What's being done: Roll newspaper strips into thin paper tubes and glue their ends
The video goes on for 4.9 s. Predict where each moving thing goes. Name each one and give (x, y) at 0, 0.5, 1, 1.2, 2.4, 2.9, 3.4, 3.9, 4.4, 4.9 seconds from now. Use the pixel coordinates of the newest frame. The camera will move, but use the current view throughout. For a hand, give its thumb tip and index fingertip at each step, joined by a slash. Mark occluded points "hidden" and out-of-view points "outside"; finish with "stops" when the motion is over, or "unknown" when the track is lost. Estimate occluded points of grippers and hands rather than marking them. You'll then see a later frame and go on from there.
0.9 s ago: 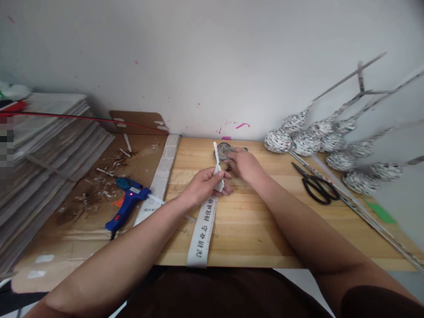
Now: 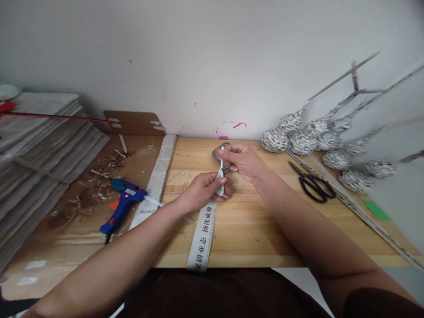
newspaper strip rolled into a thin tube: (209, 210) (208, 210) (206, 208) (205, 206) (203, 209) (203, 210) (214, 211) (219, 221) (227, 215) (226, 217)
left hand: (229, 179)/(232, 185) (229, 179)/(231, 187) (228, 177)/(226, 181) (223, 170)/(224, 175) (212, 170)/(214, 154) (220, 168)/(222, 171) (209, 155)/(215, 160) (237, 158)/(235, 156) (225, 142)/(227, 140) (208, 162)/(216, 139)
right hand: (215, 152)/(221, 157) (214, 156)/(222, 160) (212, 170)/(220, 168) (217, 164)/(220, 164) (211, 167)/(210, 164) (212, 162)/(214, 169) (237, 162)/(233, 165) (233, 176)/(231, 183) (231, 169)/(230, 175) (233, 169)/(234, 175)

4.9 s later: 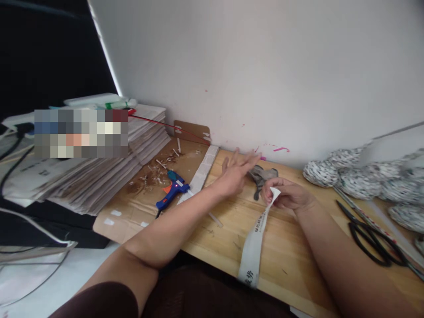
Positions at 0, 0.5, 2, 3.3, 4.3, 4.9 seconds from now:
newspaper strip rolled into a thin tube: (256, 234) (259, 227) (249, 220) (240, 217) stops
left hand: (246, 177)/(258, 159) (250, 164)/(248, 177) (260, 180)/(265, 184) (265, 184)/(262, 190) (264, 188)/(263, 192) (266, 190)/(262, 195)
right hand: (272, 190)/(270, 196) (270, 182)/(267, 185) (264, 177)/(265, 180) (263, 178)/(258, 183) (261, 176)/(259, 181) (258, 176)/(264, 185)

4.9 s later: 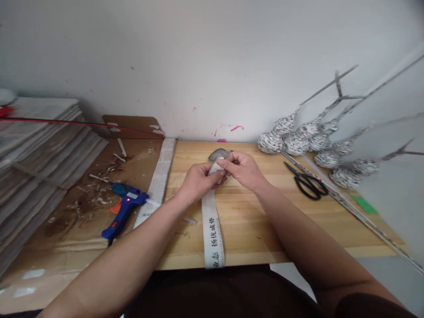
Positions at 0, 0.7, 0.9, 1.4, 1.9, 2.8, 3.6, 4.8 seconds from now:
newspaper strip rolled into a thin tube: (209, 210) (211, 211) (210, 211) (213, 210) (215, 209) (218, 210) (215, 209) (219, 209)
left hand: (228, 172)/(227, 177) (231, 173)/(229, 177) (229, 172)/(228, 176) (231, 178)/(232, 176) (232, 178)/(233, 177) (236, 181)/(237, 183) (235, 180)/(236, 184) (238, 182)/(240, 188)
right hand: (218, 160)/(226, 168) (216, 164)/(224, 169) (218, 167)/(220, 169) (220, 162)/(223, 166) (219, 167)/(222, 170) (218, 167)/(226, 171) (218, 167)/(223, 170) (220, 170)/(223, 174)

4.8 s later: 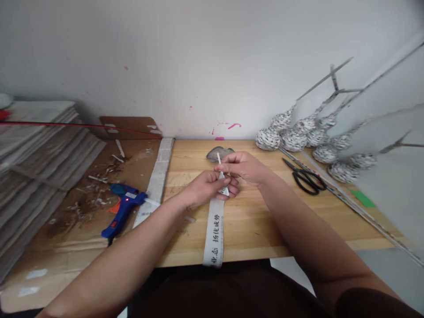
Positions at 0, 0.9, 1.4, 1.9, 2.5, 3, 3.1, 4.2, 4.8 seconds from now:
newspaper strip rolled into a thin tube: (217, 207) (217, 204) (218, 203) (219, 201) (224, 194) (226, 193) (226, 192) (226, 190) (225, 188)
right hand: (216, 168)/(220, 172) (219, 163)/(225, 167) (221, 161)/(223, 165) (219, 165)/(223, 168) (218, 163)/(219, 168) (220, 160)/(225, 165) (220, 161)/(221, 165) (218, 165)/(226, 168) (218, 165)/(224, 168)

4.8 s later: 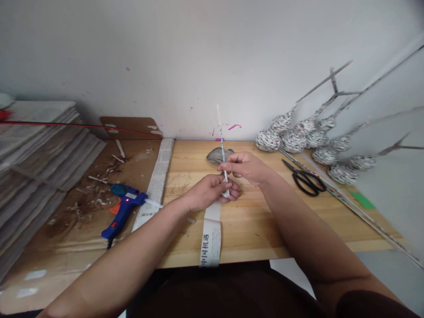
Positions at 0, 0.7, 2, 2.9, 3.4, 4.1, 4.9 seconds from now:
newspaper strip rolled into a thin tube: (226, 189) (226, 185) (223, 185) (227, 182) (228, 180) (229, 178) (228, 176)
right hand: (219, 166)/(224, 169) (218, 165)/(223, 170) (227, 149)/(223, 154) (223, 155)/(222, 161) (222, 158)/(227, 163) (224, 158)/(228, 163) (224, 158)/(224, 163)

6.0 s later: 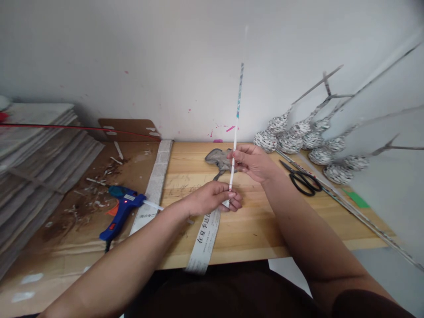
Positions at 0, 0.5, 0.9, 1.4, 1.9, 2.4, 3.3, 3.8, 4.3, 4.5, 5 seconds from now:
newspaper strip rolled into a thin tube: (233, 172) (233, 173) (233, 171) (234, 167) (232, 164) (232, 159) (236, 157) (234, 156) stops
right hand: (231, 152)/(228, 157) (236, 143)/(233, 153) (234, 146)/(230, 153) (232, 147)/(237, 156) (228, 155)/(227, 161) (227, 159)/(222, 163) (229, 165)/(231, 166) unknown

